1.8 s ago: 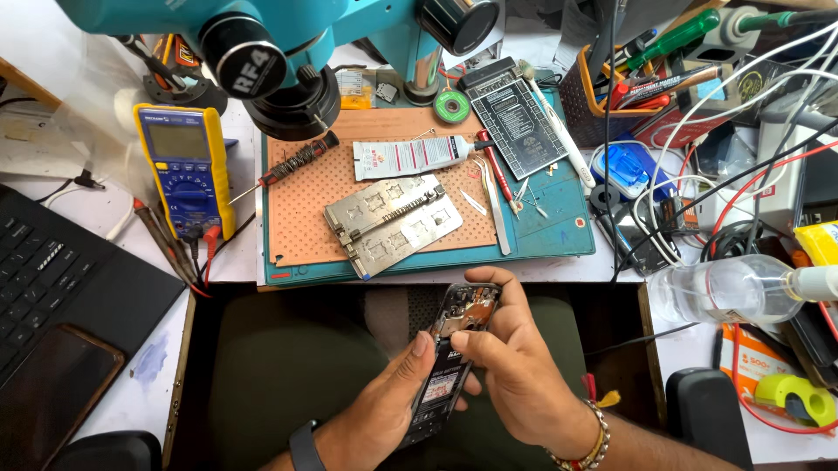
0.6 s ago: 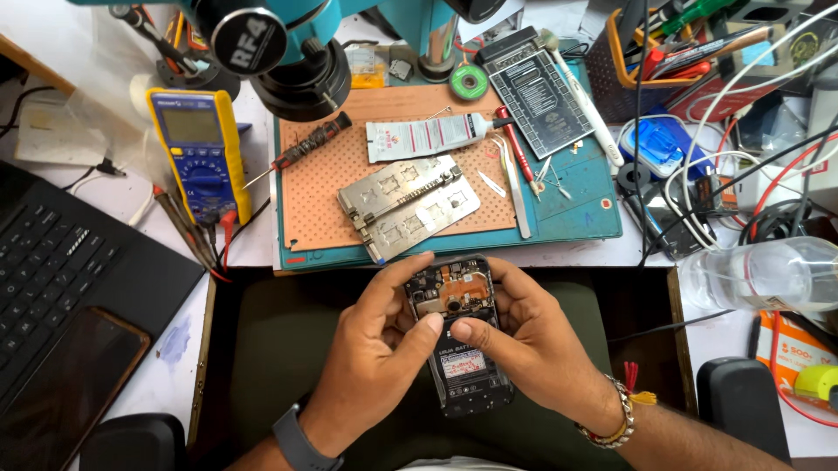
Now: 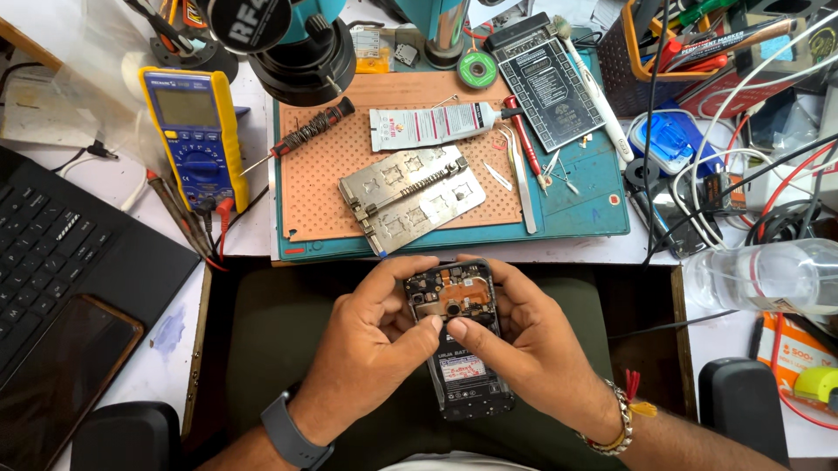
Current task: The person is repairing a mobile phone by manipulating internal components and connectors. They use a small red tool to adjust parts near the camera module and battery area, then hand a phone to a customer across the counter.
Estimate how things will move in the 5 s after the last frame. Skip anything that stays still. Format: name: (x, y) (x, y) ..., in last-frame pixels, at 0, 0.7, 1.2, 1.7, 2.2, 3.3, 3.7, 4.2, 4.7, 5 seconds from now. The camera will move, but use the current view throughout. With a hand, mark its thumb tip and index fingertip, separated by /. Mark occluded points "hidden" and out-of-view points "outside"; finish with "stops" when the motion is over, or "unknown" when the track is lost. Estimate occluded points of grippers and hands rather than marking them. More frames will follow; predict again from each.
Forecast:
left hand: (435, 323)/(435, 266) (434, 328)/(432, 279) (427, 325)/(434, 265) (439, 337)/(444, 274) (442, 338)/(444, 274) (442, 341)/(431, 293) (444, 342)/(437, 290) (449, 335)/(441, 289) (442, 340)/(449, 286) (443, 337)/(450, 289)
right hand: (459, 328)/(458, 265) (458, 337)/(456, 257) (465, 329)/(465, 245) (460, 329)/(459, 269) (460, 329)/(463, 270) (465, 337)/(460, 270) (469, 331)/(467, 273) (467, 333)/(467, 283) (470, 331)/(468, 271) (468, 333)/(466, 271)

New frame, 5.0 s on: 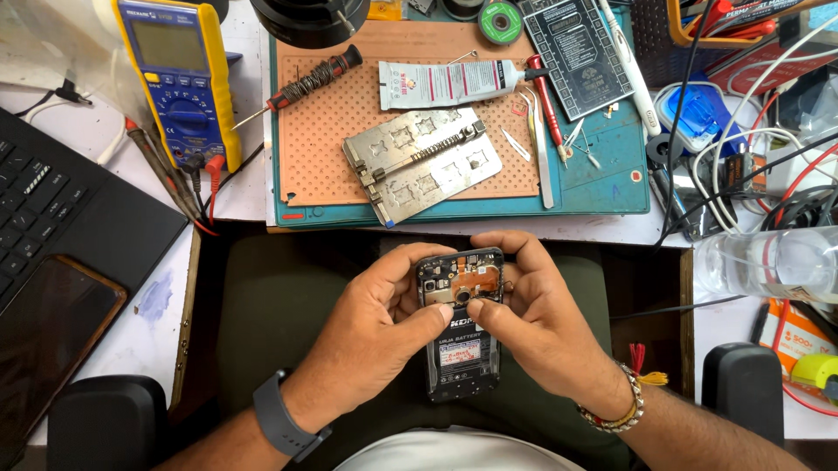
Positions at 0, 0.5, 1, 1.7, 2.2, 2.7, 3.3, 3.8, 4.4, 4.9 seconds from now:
left hand: (450, 312)/(458, 260) (454, 310)/(453, 246) (451, 313)/(458, 248) (450, 322)/(462, 262) (453, 325)/(465, 272) (454, 324)/(467, 270) (434, 311)/(447, 253) (436, 310)/(449, 250) (442, 311)/(449, 255) (447, 317)/(449, 236)
right hand: (475, 307)/(475, 242) (472, 313)/(485, 230) (466, 313)/(476, 242) (462, 320)/(473, 247) (461, 325)/(471, 249) (460, 321)/(472, 251) (477, 318)/(475, 231) (476, 316)/(476, 228) (476, 318)/(479, 227) (479, 309)/(489, 217)

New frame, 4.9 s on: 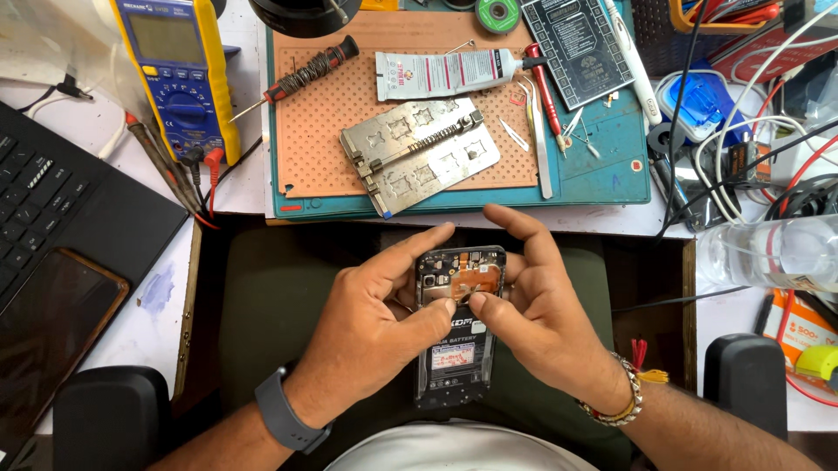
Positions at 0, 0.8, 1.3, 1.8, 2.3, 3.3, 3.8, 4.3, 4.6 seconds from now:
opened black smartphone with exposed battery: (457, 327) (459, 330) (453, 325) (448, 328) (444, 330) (443, 330) (446, 332) (447, 330) (436, 301)
left hand: (444, 311)/(446, 229) (451, 302)/(440, 221) (455, 302)/(444, 224) (455, 306)/(449, 238) (452, 308)/(436, 243) (450, 308)/(440, 247) (455, 314)/(442, 249) (451, 311)/(440, 256) (434, 284)/(399, 240)
right hand: (477, 302)/(487, 210) (476, 296)/(484, 215) (473, 296)/(492, 216) (467, 303)/(491, 215) (475, 312)/(490, 209) (477, 307)/(484, 212) (479, 310)/(490, 210) (472, 309)/(487, 214) (472, 287)/(453, 234)

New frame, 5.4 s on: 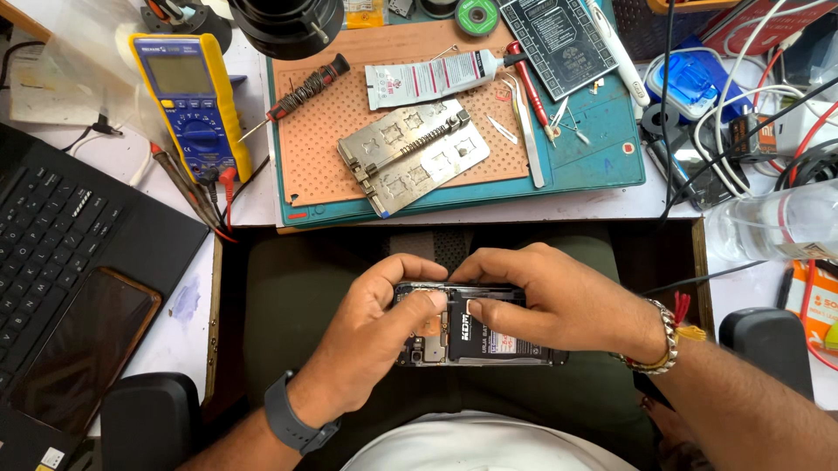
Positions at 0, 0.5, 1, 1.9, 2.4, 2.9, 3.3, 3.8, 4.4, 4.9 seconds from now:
opened black smartphone with exposed battery: (478, 324) (475, 327) (473, 331) (477, 333) (478, 339) (481, 339) (481, 335) (494, 331) (497, 347) (455, 332)
left hand: (435, 297)/(446, 281) (438, 315)/(446, 282) (439, 311)/(418, 272) (438, 319)/(418, 257) (439, 326)/(420, 257) (440, 339)/(420, 261) (438, 325)/(425, 244) (440, 348)/(444, 337) (439, 364)/(446, 356) (439, 358)/(419, 327)
right hand: (476, 312)/(461, 290) (471, 316)/(456, 290) (469, 317)/(450, 295) (473, 317)/(454, 293) (473, 329)/(454, 281) (481, 328)/(451, 271) (484, 317)/(454, 256) (483, 304)/(454, 256) (475, 313)/(437, 282) (494, 316)/(444, 308)

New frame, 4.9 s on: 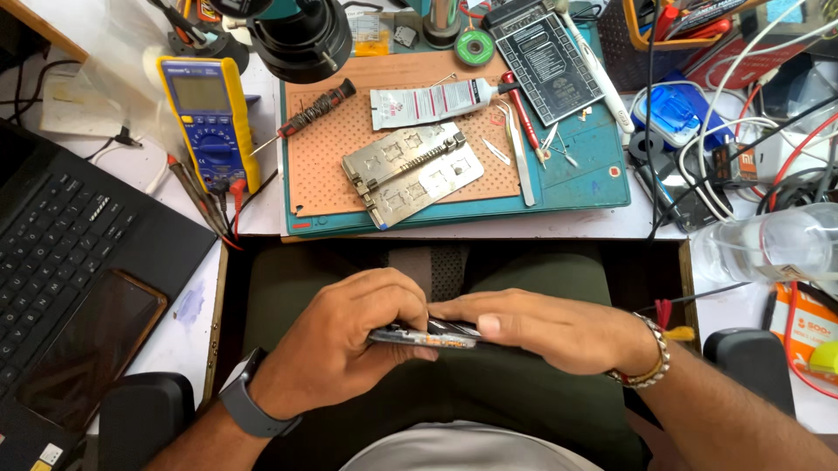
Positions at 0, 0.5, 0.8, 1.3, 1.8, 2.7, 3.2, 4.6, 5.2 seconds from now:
left hand: (432, 360)/(413, 328) (428, 347)/(406, 325) (425, 343)/(407, 325) stops
right hand: (485, 322)/(438, 315) (464, 319)/(432, 350) (466, 315)/(430, 340) (465, 314)/(428, 359) (460, 320)/(424, 360) (464, 322)/(423, 357) (462, 321)/(424, 357) (460, 320)/(423, 363) (460, 320)/(425, 366)

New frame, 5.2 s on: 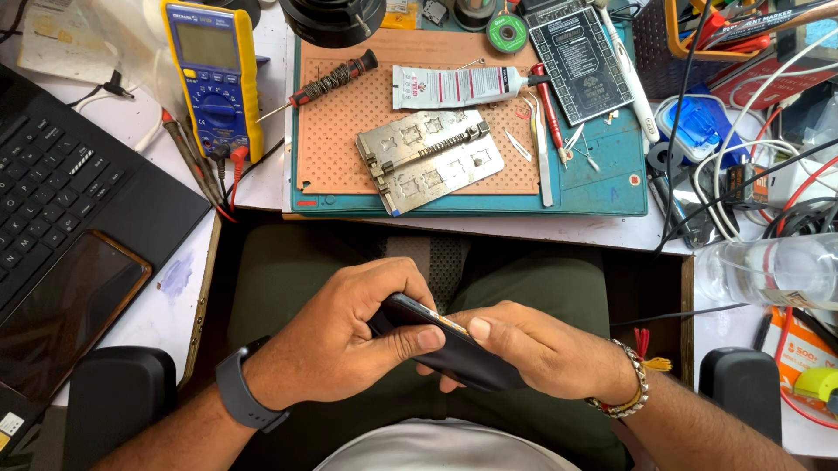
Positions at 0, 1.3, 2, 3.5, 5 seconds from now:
opened black smartphone with exposed battery: (450, 341) (451, 341) (451, 341) (458, 266) (394, 268)
left hand: (441, 339)/(420, 324) (442, 340)/(421, 323) (440, 340)/(419, 323) (414, 296)/(395, 194) (343, 220)/(358, 193)
right hand: (478, 320)/(432, 363) (476, 318)/(430, 362) (477, 319)/(429, 360) (460, 316)/(487, 236) (483, 313)/(466, 282)

